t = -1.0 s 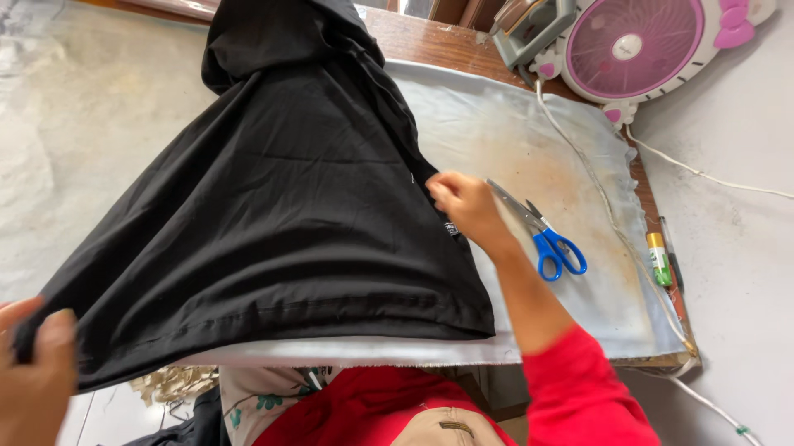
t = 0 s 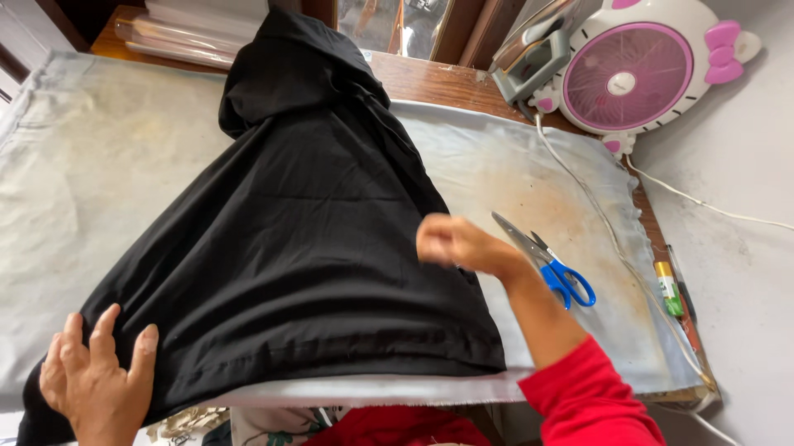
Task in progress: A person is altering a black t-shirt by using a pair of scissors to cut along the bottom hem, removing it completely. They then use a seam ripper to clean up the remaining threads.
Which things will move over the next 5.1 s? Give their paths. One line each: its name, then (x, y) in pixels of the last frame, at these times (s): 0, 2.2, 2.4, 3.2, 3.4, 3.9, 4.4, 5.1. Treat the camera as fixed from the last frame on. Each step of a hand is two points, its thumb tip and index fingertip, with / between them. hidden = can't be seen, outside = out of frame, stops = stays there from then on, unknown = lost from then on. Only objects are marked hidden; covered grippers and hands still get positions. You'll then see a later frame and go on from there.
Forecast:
black t-shirt: (310, 235) (219, 100) (146, 13) (306, 201) (306, 203) (315, 219) (326, 205) (305, 217)
left hand: (150, 339)/(115, 317) (33, 127)/(32, 114) outside (128, 347)/(126, 357) (174, 329)/(152, 345) (177, 369)/(156, 372) (232, 273)/(197, 250) (236, 277)/(199, 250)
right hand: (424, 253)/(428, 262) outside unknown

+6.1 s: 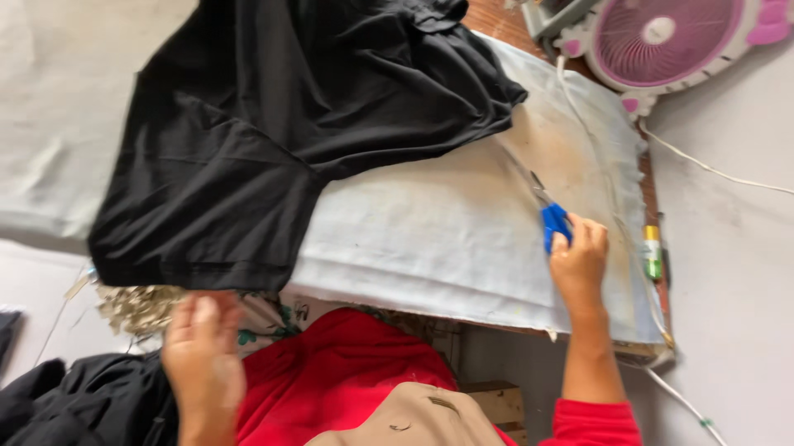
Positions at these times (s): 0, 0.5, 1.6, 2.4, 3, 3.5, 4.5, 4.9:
black t-shirt: (292, 111) (285, 118) (309, 110) (307, 105) (296, 105) (296, 106) (286, 100) (286, 102)
blue-handled scissors: (547, 204) (555, 220) (367, 223) (373, 224) (378, 226) (367, 255) stops
left hand: (202, 309)/(198, 302) (244, 295)/(251, 295) (246, 279)/(252, 265) (248, 280)/(258, 262) (246, 277)/(258, 264) (236, 282)/(252, 295) (237, 275)/(250, 263) (237, 278)/(245, 273)
right hand: (560, 242)/(569, 223) (577, 269)/(561, 260) (417, 230)/(416, 217) (420, 228)/(421, 218) (420, 227)/(422, 220) (400, 285)/(425, 263) (391, 291)/(419, 266) (394, 283)/(421, 266)

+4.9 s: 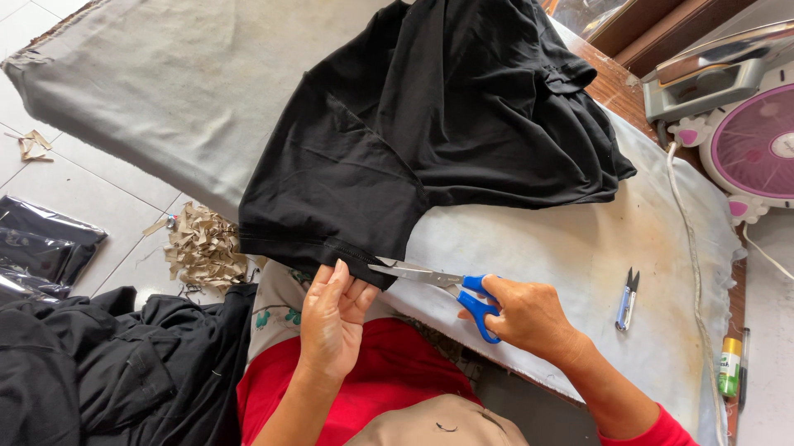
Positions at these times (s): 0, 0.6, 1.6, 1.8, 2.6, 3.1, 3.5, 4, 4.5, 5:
blue-handled scissors: (449, 281) (439, 279) (416, 271) (422, 270) (404, 264) (401, 263) (406, 265) (396, 259) (390, 254) (378, 247)
left hand: (343, 271)/(350, 268) (346, 275)/(349, 285) (317, 273)/(327, 264) (317, 273)/(321, 272) (340, 284)/(324, 259) (326, 273)/(303, 247) (328, 275)/(297, 244) (320, 269)/(295, 242) (327, 271)/(301, 244) (328, 270)/(302, 244)
right hand: (467, 316)/(499, 308) (456, 315)/(487, 304) (437, 308)/(469, 297) (447, 303)/(478, 296) (421, 308)/(451, 284) (442, 298)/(444, 282) (431, 312)/(452, 288) (434, 297)/(439, 279) (429, 292)/(435, 275) (416, 281)/(423, 263)

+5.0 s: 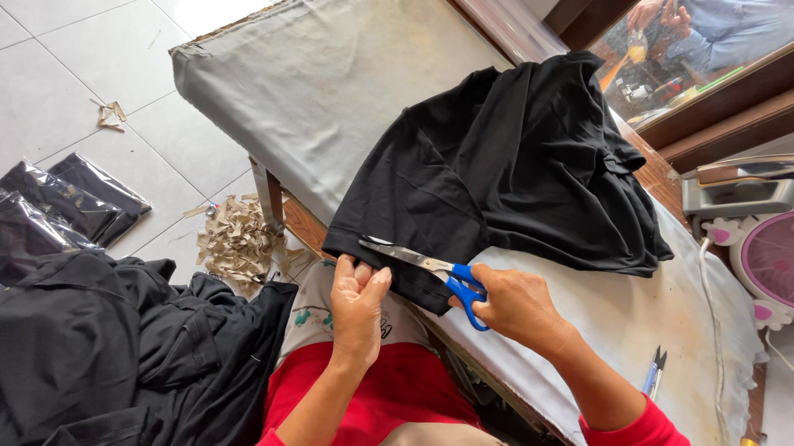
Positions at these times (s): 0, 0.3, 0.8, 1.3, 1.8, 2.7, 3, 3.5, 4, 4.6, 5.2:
black t-shirt: (502, 183) (501, 181) (506, 184) (506, 183) (509, 182) (514, 184) (513, 181) (515, 178) (499, 154) (515, 176) (521, 208)
blue-handled scissors: (440, 268) (434, 263) (436, 261) (435, 258) (436, 253) (456, 257) (559, 304) (591, 343) stops
left hand: (385, 280)/(366, 251) (373, 265)/(353, 237) (381, 269)/(356, 239) (387, 270)/(369, 241) (396, 274)/(375, 241) (423, 285)/(400, 248) (396, 265)/(395, 250) (359, 257)/(383, 259) (322, 200)/(341, 200) (432, 280)/(442, 265) (436, 306)/(436, 287)
right hand: (467, 307)/(475, 292) (458, 306)/(468, 291) (462, 301)/(473, 287) (451, 294)/(482, 284) (454, 290)/(481, 278) (477, 290)/(502, 286) (563, 339)/(580, 341) (577, 274)/(564, 262) (476, 72)/(461, 63) (585, 195)/(589, 192) (503, 301)/(502, 293)

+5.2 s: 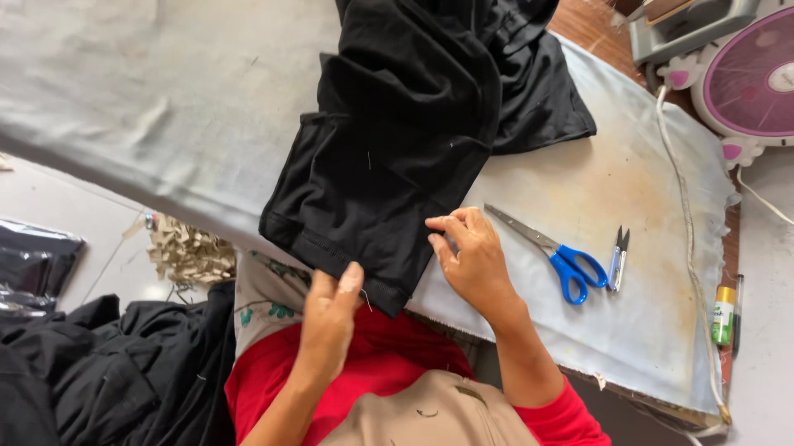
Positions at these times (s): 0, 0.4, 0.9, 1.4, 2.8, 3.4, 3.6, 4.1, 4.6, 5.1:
blue-handled scissors: (552, 249) (552, 249) (552, 249) (552, 249) (532, 302) (471, 331) (465, 325) (458, 317) (461, 314) (447, 303)
left hand: (352, 271)/(356, 245) (308, 251)/(304, 226) (316, 261)/(276, 227) (334, 283)/(319, 246) (382, 307)/(389, 291) (379, 307)/(388, 298) (376, 307)/(379, 309) (372, 306)/(354, 328) (372, 308)/(374, 283) (376, 311)/(378, 279)
right hand: (435, 237)/(431, 228) (367, 176)/(373, 168) (374, 314)/(394, 308) (397, 390)/(421, 390) (545, 356)/(559, 333) (486, 390)/(519, 366) (480, 375)/(516, 362) (470, 366)/(511, 354) (480, 359)/(516, 349) (477, 350)/(502, 338)

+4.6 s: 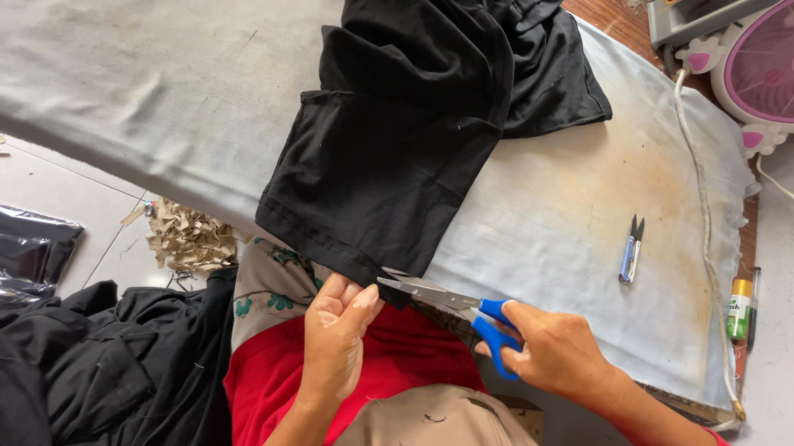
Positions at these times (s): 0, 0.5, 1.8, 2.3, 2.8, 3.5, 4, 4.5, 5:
blue-handled scissors: (466, 306) (453, 295) (429, 275) (429, 270) (426, 259) (419, 251) (414, 245) stops
left hand: (376, 298)/(378, 271) (380, 300)/(382, 268) (358, 283)/(354, 262) (344, 274)/(338, 234) (343, 270)/(337, 230) (342, 261)/(320, 216) (355, 263)/(334, 221) (371, 267)/(339, 218) (382, 272)/(344, 220)
right hand: (486, 352)/(524, 341) (484, 342)/(510, 330) (449, 327)/(485, 305) (452, 317)/(486, 300) (476, 298)/(487, 291) (451, 289)/(479, 282) (450, 284)/(471, 277) (450, 286)/(471, 273) (437, 292)/(465, 273)

